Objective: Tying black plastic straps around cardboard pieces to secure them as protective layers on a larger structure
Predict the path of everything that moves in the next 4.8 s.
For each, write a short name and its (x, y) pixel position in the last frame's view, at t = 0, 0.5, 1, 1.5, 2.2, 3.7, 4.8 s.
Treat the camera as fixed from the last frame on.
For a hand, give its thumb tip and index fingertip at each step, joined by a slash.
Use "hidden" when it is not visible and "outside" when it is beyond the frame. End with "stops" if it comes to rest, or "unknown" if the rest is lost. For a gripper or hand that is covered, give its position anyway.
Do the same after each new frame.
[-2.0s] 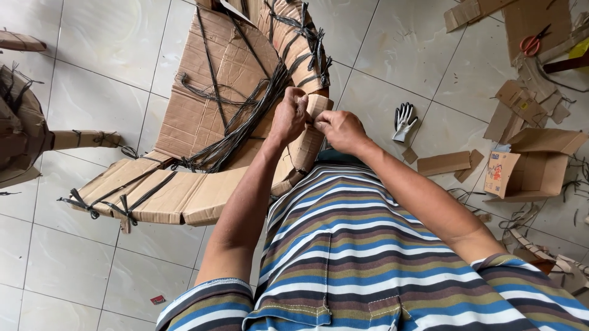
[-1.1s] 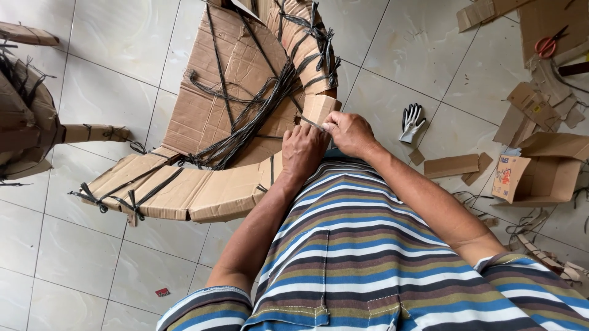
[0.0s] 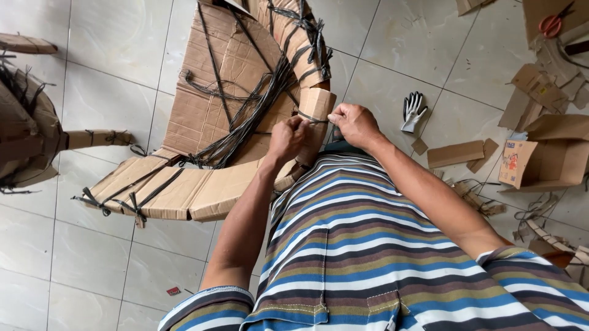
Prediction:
black plastic strap: (315, 120) (332, 125) (326, 112) (320, 113) (313, 106) (320, 112) (314, 116)
left hand: (311, 124)/(311, 130) (322, 115)/(327, 119) (323, 123)/(323, 122) (324, 124)/(323, 122) (314, 116)/(307, 102) (318, 122)/(318, 118) (313, 152)/(300, 128)
right hand: (329, 119)/(329, 125) (346, 126)/(347, 133) (338, 97)/(332, 100) (324, 111)/(323, 114) (323, 114)/(326, 117) (322, 116)/(321, 117) (360, 117)/(359, 118)

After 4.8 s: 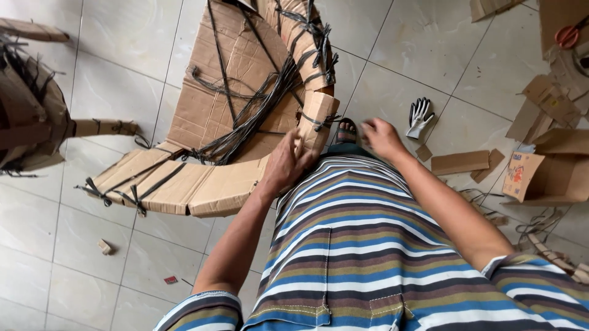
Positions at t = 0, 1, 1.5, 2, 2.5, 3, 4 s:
black plastic strap: hidden hidden hidden hidden hidden (259, 101) (216, 136)
left hand: (313, 157)/(301, 132) (259, 165)/(249, 162) (254, 167)/(253, 165) (240, 165)/(244, 166) (242, 161)/(241, 167) (238, 162)/(239, 167) (230, 135)/(253, 125)
right hand: (362, 124)/(362, 124) (388, 201)/(396, 214) (258, 220)/(273, 232) (191, 69)/(197, 76) (272, 89)/(267, 88) (264, 92)/(268, 90) (252, 153)/(271, 154)

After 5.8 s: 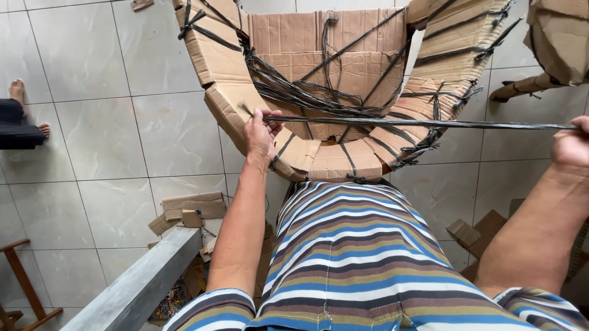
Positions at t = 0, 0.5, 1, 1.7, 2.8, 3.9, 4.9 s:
black plastic strap: (414, 122) (383, 113) (372, 125) (373, 264) (302, 167) (347, 120) (347, 190)
left hand: (256, 108)/(268, 112) (386, 120)/(387, 100) (333, 93)/(334, 98) (332, 181)/(331, 155) (315, 140)/(299, 140) (358, 136)/(351, 141) (336, 189)/(336, 184)

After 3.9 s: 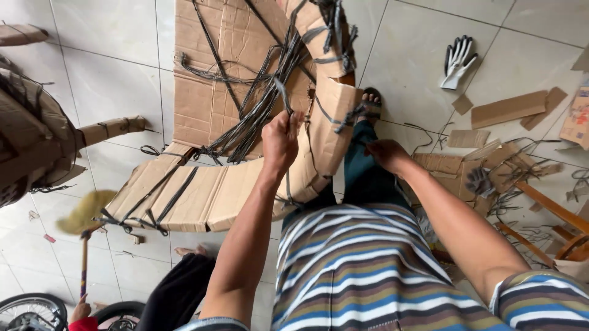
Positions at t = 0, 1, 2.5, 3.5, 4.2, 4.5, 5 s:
black plastic strap: (286, 101) (356, 156) (340, 150) (333, 159) (342, 154) (362, 164) (350, 170)
left hand: (298, 113)/(304, 120) (353, 160)/(347, 156) (339, 150)/(336, 149) (330, 159)/(325, 153) (320, 163)/(317, 163) (345, 163)/(344, 164) (347, 165)/(350, 160)
right hand: (367, 141)/(364, 152) (357, 165)/(360, 169) (340, 160)/(338, 135) (334, 158)/(332, 155) (364, 156)/(364, 161) (388, 169)/(388, 174) (361, 180)/(366, 185)

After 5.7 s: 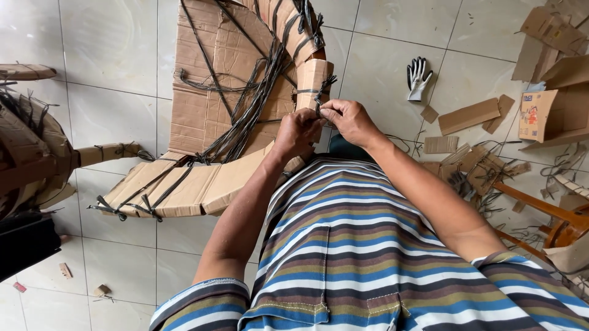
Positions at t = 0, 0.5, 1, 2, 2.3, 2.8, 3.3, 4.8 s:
black plastic strap: (318, 110) (309, 101) (315, 105) (316, 115) (313, 115) (313, 116) (309, 116) (309, 116)
left hand: (324, 124)/(323, 119) (317, 110)/(313, 106) (316, 124)/(304, 96) (316, 126)/(316, 104) (317, 127)/(312, 123) (314, 126)/(311, 128) (310, 146)/(297, 129) (232, 187)/(208, 213)
right hand: (322, 110)/(317, 108) (318, 116)/(321, 116) (317, 112)/(319, 109) (316, 120)/(318, 121) (317, 120)/(316, 123) (316, 118)/(318, 119) (369, 109)/(368, 106) outside

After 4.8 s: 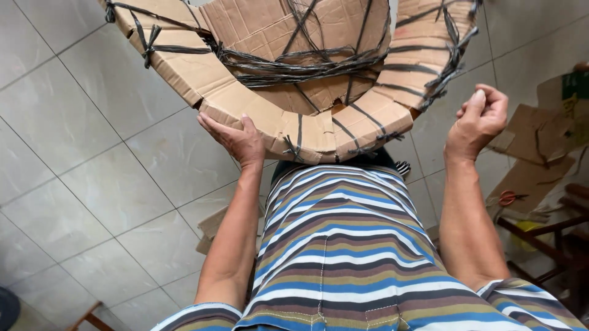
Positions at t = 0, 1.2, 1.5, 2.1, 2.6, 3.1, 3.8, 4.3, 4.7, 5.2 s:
black plastic strap: hidden (310, 73) (300, 60) (329, 13) (382, 58) (338, 79) (359, 80) (319, 88) (257, 64) (268, 58)
left hand: (243, 118)/(201, 114) (237, 115)/(199, 119) (241, 114)/(202, 116) (245, 114)/(206, 119) (371, 104)/(377, 113) (266, 141)/(278, 149) (331, 125)/(335, 136) (274, 143)/(281, 146) (226, 140)/(231, 139) (244, 103)/(251, 105)
right hand: (479, 94)/(475, 91) (322, 81)/(322, 78) (317, 68)/(319, 67) (358, 2)/(348, 17) outside outside (339, 124)/(326, 124) (334, 79)/(330, 84) (281, 61)/(278, 62) (252, 91)/(255, 94)

